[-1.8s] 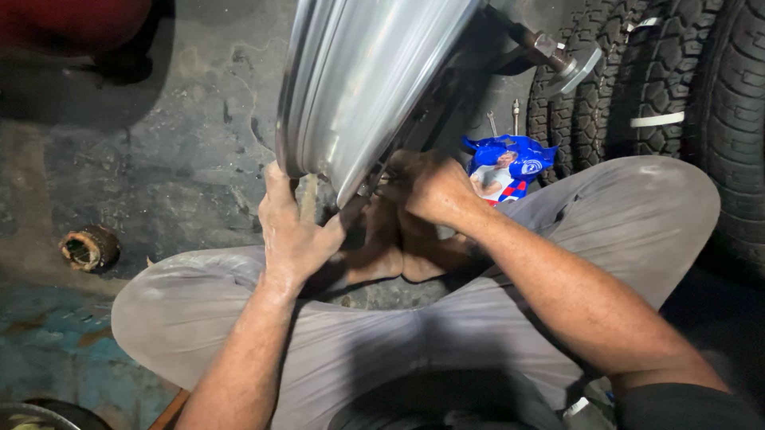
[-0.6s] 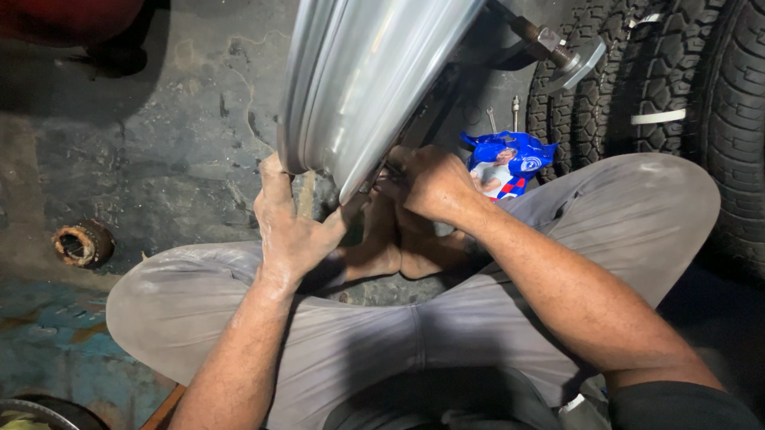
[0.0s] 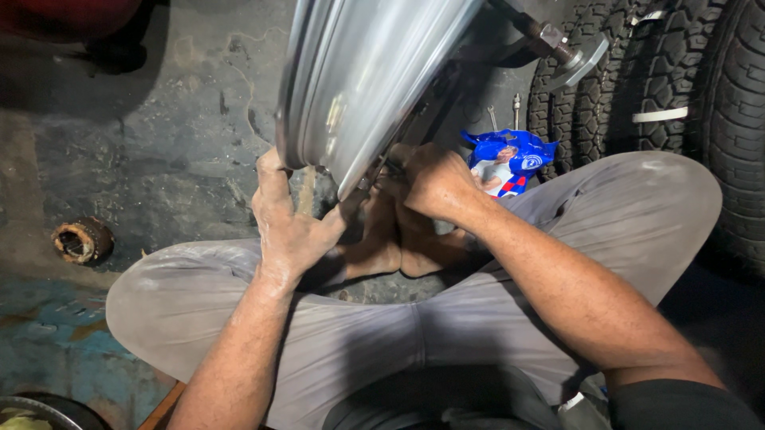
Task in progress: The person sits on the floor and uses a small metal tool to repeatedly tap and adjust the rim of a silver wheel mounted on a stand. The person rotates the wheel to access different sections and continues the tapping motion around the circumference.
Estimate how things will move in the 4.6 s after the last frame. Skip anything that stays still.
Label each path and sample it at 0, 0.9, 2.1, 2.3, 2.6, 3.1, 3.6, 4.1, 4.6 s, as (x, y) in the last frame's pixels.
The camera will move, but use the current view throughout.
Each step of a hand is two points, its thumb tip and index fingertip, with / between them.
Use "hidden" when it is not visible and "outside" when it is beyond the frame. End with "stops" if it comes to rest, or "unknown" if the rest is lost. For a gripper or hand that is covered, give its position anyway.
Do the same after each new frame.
silver spoked wheel rim: (365, 74) (361, 81) (356, 71) (362, 67) outside (438, 33) outside (341, 29) (326, 66)
small metal spoke wrench: (388, 168) (387, 173) (391, 183) (387, 181) hidden hidden hidden (421, 201) (404, 64)
left hand: (362, 191)/(304, 147) (337, 192)/(278, 153) (311, 184)/(311, 161) (312, 182)/(315, 163) (336, 179)/(336, 166) (347, 183)/(343, 157) (336, 170)/(337, 160) (299, 145)/(301, 162) outside
right hand: (382, 185)/(397, 167) (384, 187)/(398, 168) (396, 199)/(395, 176) (397, 210)/(383, 179) (383, 218)/(382, 197) (391, 180)/(400, 166) (416, 166)/(418, 148) (401, 201)/(399, 190) (362, 52)/outside

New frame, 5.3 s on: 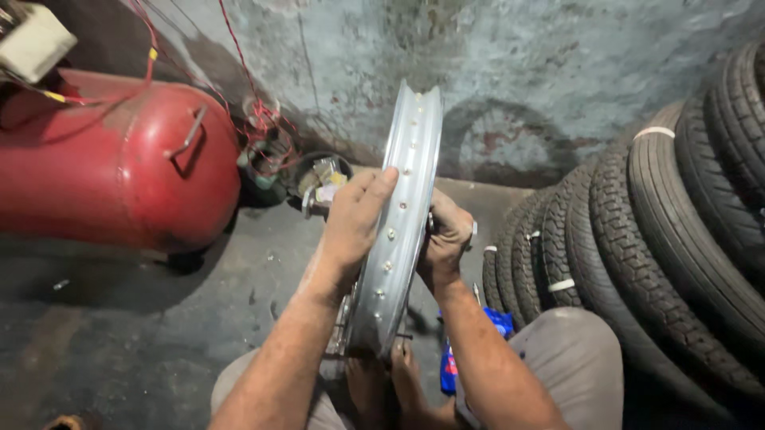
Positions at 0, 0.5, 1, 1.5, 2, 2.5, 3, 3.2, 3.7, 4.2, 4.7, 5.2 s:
silver spoked wheel rim: (400, 215) (392, 222) (400, 208) (402, 205) (400, 208) (403, 202) (428, 198) (413, 189) (418, 202) (434, 195) stops
small metal spoke wrench: (430, 221) (439, 228) (444, 202) (433, 223) (450, 185) (447, 205) (464, 190) (470, 185) (484, 173) (483, 176) (482, 179) (480, 183)
left hand: (388, 174)/(400, 188) (399, 202)/(405, 197) (402, 207)/(407, 198) (405, 210)/(406, 198) (402, 212)/(403, 193) (403, 211)/(404, 190) (437, 191)/(433, 167) (431, 183)/(426, 171) (437, 195)/(432, 185) stops
right hand: (402, 207)/(409, 187) (445, 242)/(444, 224) (441, 201)/(434, 192) (437, 233)/(436, 227) (448, 196)/(452, 176) (456, 210)/(457, 200) (478, 217)/(472, 199) (456, 220)/(454, 206) (472, 198)/(469, 181) (470, 223)/(456, 206) (484, 218)/(484, 212) (488, 190)/(491, 182)

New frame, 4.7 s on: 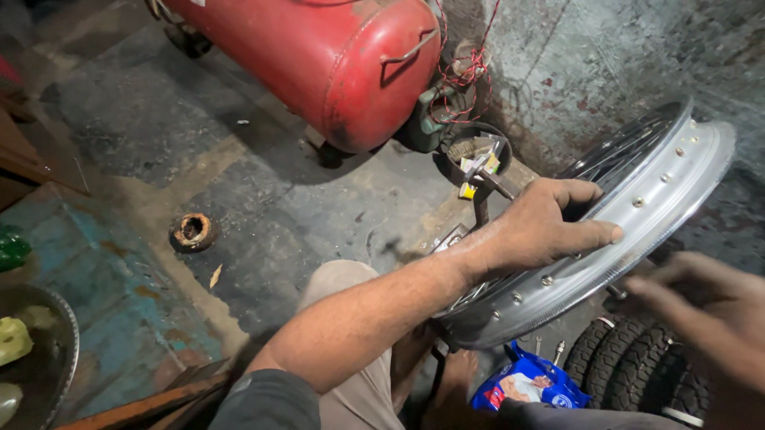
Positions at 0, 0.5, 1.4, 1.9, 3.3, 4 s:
silver spoked wheel rim: (604, 233) (600, 234) (598, 231) (597, 231) (589, 224) (580, 237)
small metal spoke wrench: (667, 248) (668, 251) hidden hidden (606, 271) (630, 259)
left hand: (615, 237)/(617, 222) (613, 236)/(610, 223) (601, 247)/(598, 201) (607, 246)/(565, 247) (577, 249)/(580, 242) (572, 252)/(579, 245)
right hand: (635, 289)/(637, 284) (674, 264)/(683, 257) (622, 283)/(613, 269) (614, 280)/(603, 262) (610, 274)/(608, 266) (630, 268)/(619, 291)

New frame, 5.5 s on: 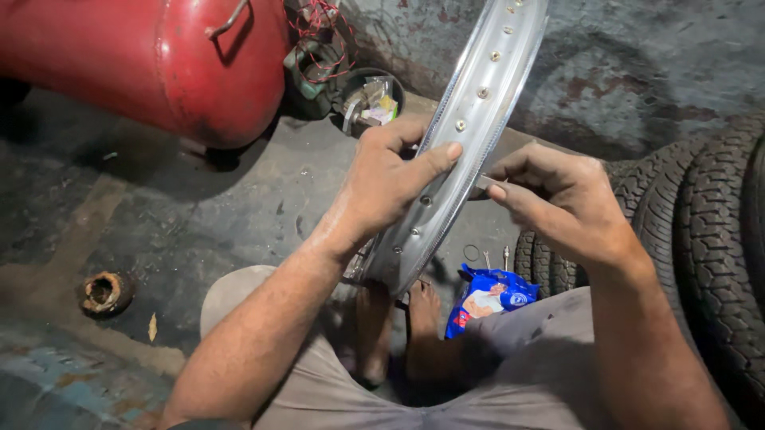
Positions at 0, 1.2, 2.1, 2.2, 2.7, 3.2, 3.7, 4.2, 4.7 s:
silver spoked wheel rim: (454, 143) (476, 134) (474, 137) (474, 140) (476, 138) (472, 139) (446, 144) (445, 129) (458, 130)
small metal spoke wrench: (490, 184) (527, 142) (508, 190) (506, 195) (503, 194) (500, 194) (497, 173) (493, 154) (517, 137)
left hand: (452, 154)/(455, 137) (468, 160)/(465, 160) (464, 163)/(465, 163) (464, 165)/(465, 162) (462, 167)/(465, 162) (459, 169)/(462, 168) (441, 152)/(446, 160) (436, 154)/(422, 129) (451, 174)/(469, 139)
right hand: (498, 187)/(498, 188) (531, 157)/(547, 134) (496, 221)/(489, 196) (511, 216)/(505, 192) (455, 235)/(443, 214) (504, 212)/(510, 185) (445, 222)/(454, 211) (509, 158)/(510, 165) (512, 121)/(508, 117)

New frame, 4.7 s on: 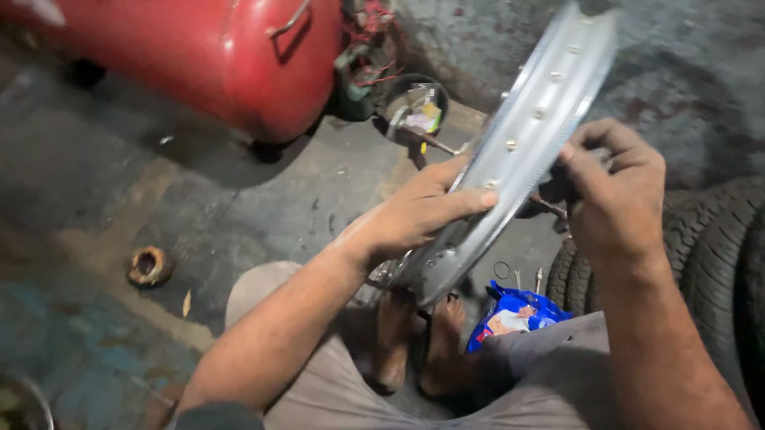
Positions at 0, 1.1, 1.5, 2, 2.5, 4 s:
silver spoked wheel rim: (502, 155) (502, 170) (492, 170) (502, 171) (495, 174) (477, 169)
small metal spoke wrench: (562, 167) hidden hidden (567, 185) (542, 214) (523, 196)
left hand: (493, 199)/(512, 165) (509, 185)/(515, 178) (507, 187)/(512, 190) (504, 191)/(511, 182) (503, 187)/(499, 190) (468, 211)/(465, 187)
right hand: (558, 150)/(555, 146) (517, 244)/(490, 267) (555, 222)/(540, 262) (587, 145)/(550, 145) (561, 193)/(540, 235) (546, 194)/(546, 180)

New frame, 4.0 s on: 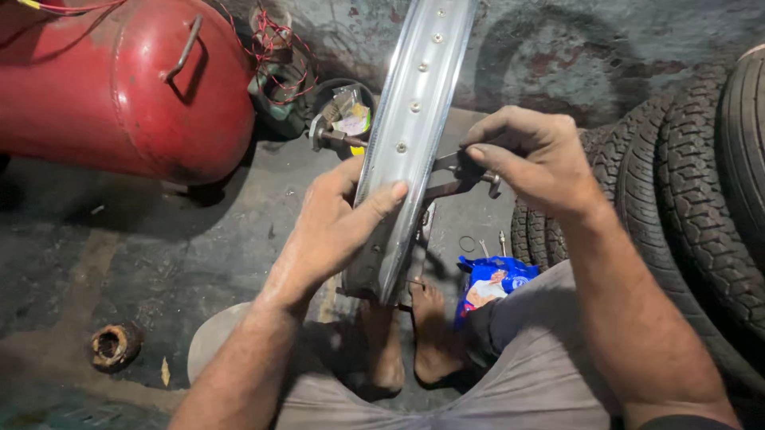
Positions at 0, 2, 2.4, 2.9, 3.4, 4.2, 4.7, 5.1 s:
silver spoked wheel rim: (400, 146) (405, 210) (412, 204) (391, 204) (401, 204) (423, 168) (396, 149) (388, 153)
small metal spoke wrench: (454, 160) hidden hidden hidden hidden hidden hidden (519, 131)
left hand: (401, 189)/(396, 166) (400, 190)/(395, 186) (403, 185)/(387, 174) (384, 184)/(369, 181) (380, 171)/(367, 169) (419, 194)/(423, 170) (397, 199)/(401, 166) (391, 200)/(397, 171)
right hand: (474, 153)/(471, 139) (545, 194)/(546, 182) (549, 262)/(554, 259) (531, 269)/(536, 266) (533, 288)/(537, 285) (542, 222)/(541, 199) (461, 180)/(453, 167) (510, 140)/(513, 141)

